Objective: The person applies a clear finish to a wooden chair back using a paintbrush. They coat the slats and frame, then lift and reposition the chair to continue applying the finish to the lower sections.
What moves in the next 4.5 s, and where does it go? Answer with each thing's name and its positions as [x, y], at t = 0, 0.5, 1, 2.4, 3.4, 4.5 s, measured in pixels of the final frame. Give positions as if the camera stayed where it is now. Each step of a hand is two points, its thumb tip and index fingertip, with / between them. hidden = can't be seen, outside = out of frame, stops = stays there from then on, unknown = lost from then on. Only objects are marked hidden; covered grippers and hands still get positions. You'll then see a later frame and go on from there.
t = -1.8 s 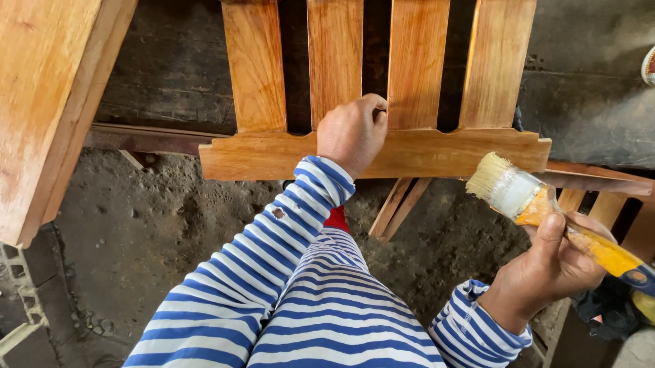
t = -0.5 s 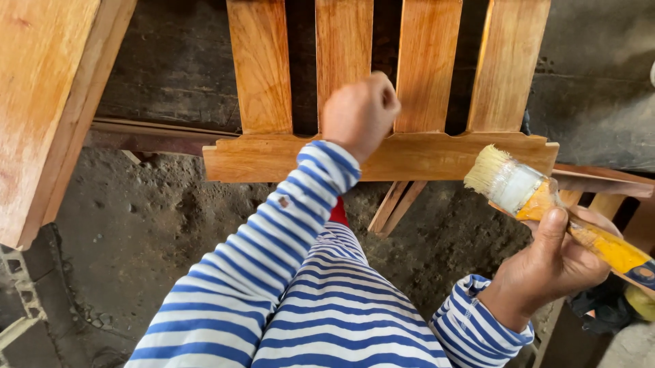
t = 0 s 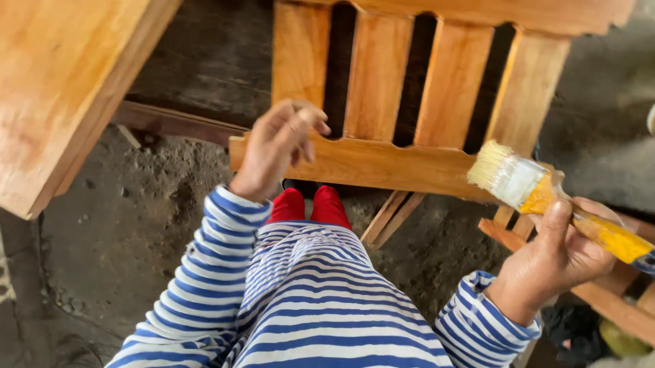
yellow-handled paintbrush: [565, 208] [543, 196] [541, 203] [464, 154] [540, 188] [508, 90]
left hand: [312, 115]/[324, 120] [312, 145]/[319, 156] [290, 157]/[289, 165] [187, 161]/[187, 192] [285, 211]/[266, 223] [268, 198]/[281, 212]
right hand: [566, 201]/[567, 212] [548, 194]/[556, 201] [544, 200]/[549, 208] [452, 146]/[473, 150] [523, 177]/[538, 176] [478, 94]/[487, 89]

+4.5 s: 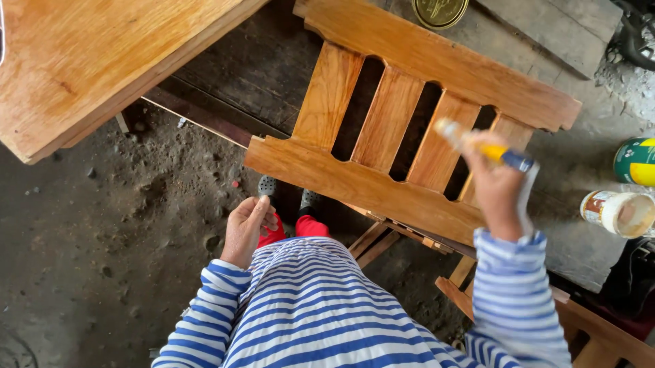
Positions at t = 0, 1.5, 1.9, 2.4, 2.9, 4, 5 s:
yellow-handled paintbrush: [485, 147] [510, 129] [506, 109] [338, 101] [318, 104] [342, 137] [299, 176]
left hand: [265, 197]/[273, 213] [266, 203]/[267, 213] [269, 204]/[273, 203] [232, 189]/[245, 196] [169, 211]/[174, 216] [142, 194]/[150, 198] [181, 178]/[178, 177]
right hand: [463, 146]/[470, 143] [496, 129]/[500, 126] [483, 101]/[493, 98] [325, 105]/[335, 99] [300, 107]/[313, 96] [330, 142]/[333, 132] [292, 172]/[298, 169]

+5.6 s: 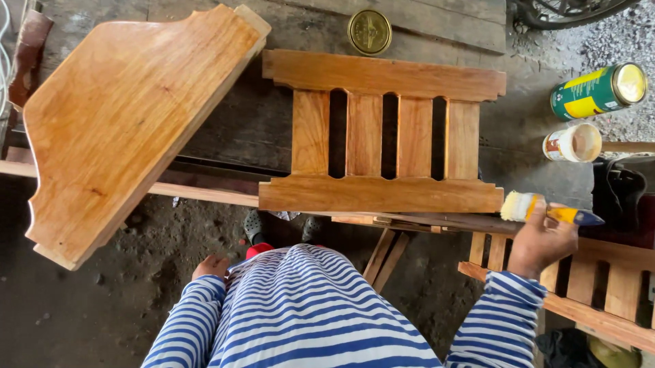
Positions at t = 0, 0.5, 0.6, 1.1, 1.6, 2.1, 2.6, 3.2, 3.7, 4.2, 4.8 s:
yellow-handled paintbrush: [549, 212] [362, 204] [399, 196] [536, 132] [493, 93] [402, 63] [509, 73] [326, 55] [445, 88] [433, 213] [368, 232]
left hand: [228, 258]/[225, 261] [250, 253]/[247, 255] [250, 254]/[246, 255] [244, 261]/[244, 263] [248, 274]/[248, 277] [248, 279]/[247, 282] [238, 283]/[240, 286] [214, 275]/[219, 277] [186, 271]/[185, 281] [222, 249]/[224, 238] [337, 205]/[380, 220]
right hand: [534, 201]/[542, 205] [353, 202]/[359, 201] [392, 195]/[398, 194] [526, 124]/[526, 125] [485, 85]/[489, 88] [398, 55]/[401, 61] [506, 64]/[512, 68] [317, 52]/[320, 52] [440, 81]/[444, 81] [445, 216]/[439, 217] [368, 236]/[363, 227]

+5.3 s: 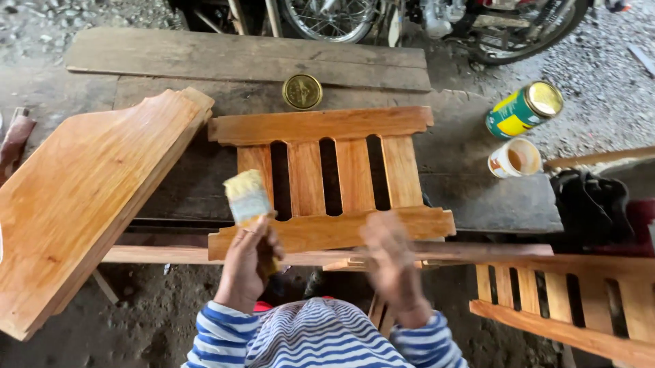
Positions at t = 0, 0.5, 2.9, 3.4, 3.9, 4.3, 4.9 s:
yellow-handled paintbrush: [256, 220] [189, 249] hidden hidden [281, 301] [359, 323] [410, 327]
wooden chair back with four slats: [330, 179] [331, 176] [363, 345] outside outside outside outside
left hand: [257, 232]/[275, 228] [218, 234]/[216, 234] unknown
right hand: [395, 235]/[391, 230] [453, 200]/[446, 208] outside outside outside outside outside

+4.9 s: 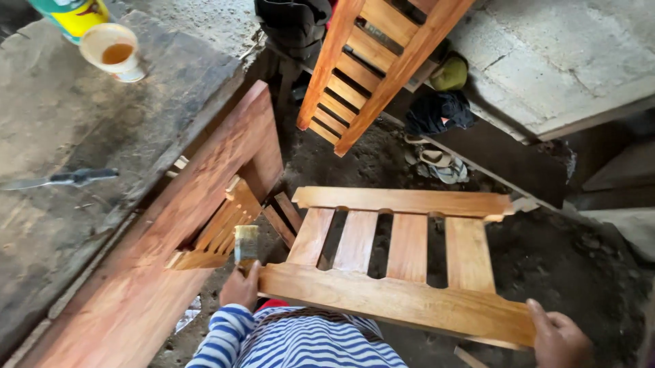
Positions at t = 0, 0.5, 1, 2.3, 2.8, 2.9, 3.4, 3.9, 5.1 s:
yellow-handled paintbrush: [247, 254] [294, 237] [358, 199] [375, 175] [398, 190] [401, 190] [400, 189] [448, 91] outside
wooden chair back with four slats: [381, 254] [418, 227] [475, 156] outside outside outside [488, 22] [506, 22] outside
left hand: [257, 262]/[248, 271] [309, 245]/[293, 258] [373, 203]/[364, 209] [376, 169]/[384, 170] [395, 181]/[404, 182] [397, 180]/[410, 180] [398, 180]/[409, 182] [468, 95]/[458, 97] outside
right hand: [533, 300]/[536, 334] [528, 248]/[541, 268] [617, 145]/[621, 164] outside outside outside outside outside outside

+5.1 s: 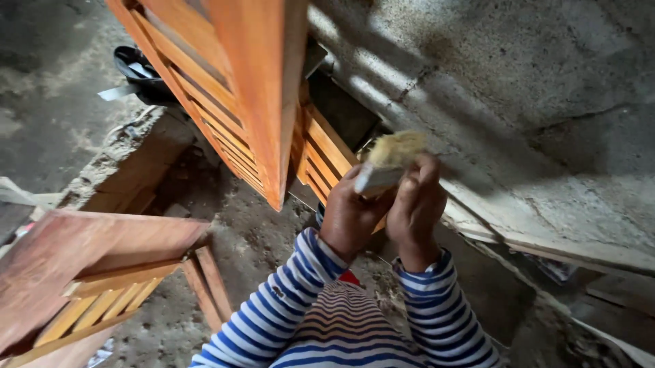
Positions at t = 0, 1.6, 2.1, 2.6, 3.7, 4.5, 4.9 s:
yellow-handled paintbrush: [379, 176] hidden [379, 204] [438, 193] [343, 90] [315, 64] [343, 67]
wooden chair back with four slats: [330, 164] hidden [340, 142] [354, 164] [369, 169] [353, 147] [356, 133]
crumpled black cloth: hidden [371, 212] [459, 234] [425, 246] stops
right hand: [405, 178]/[411, 156] [395, 239]/[394, 229] [455, 260]/[475, 256] [440, 243]/[455, 235] [440, 225]/[453, 225] [419, 201]/[424, 207] [420, 165]/[424, 167]

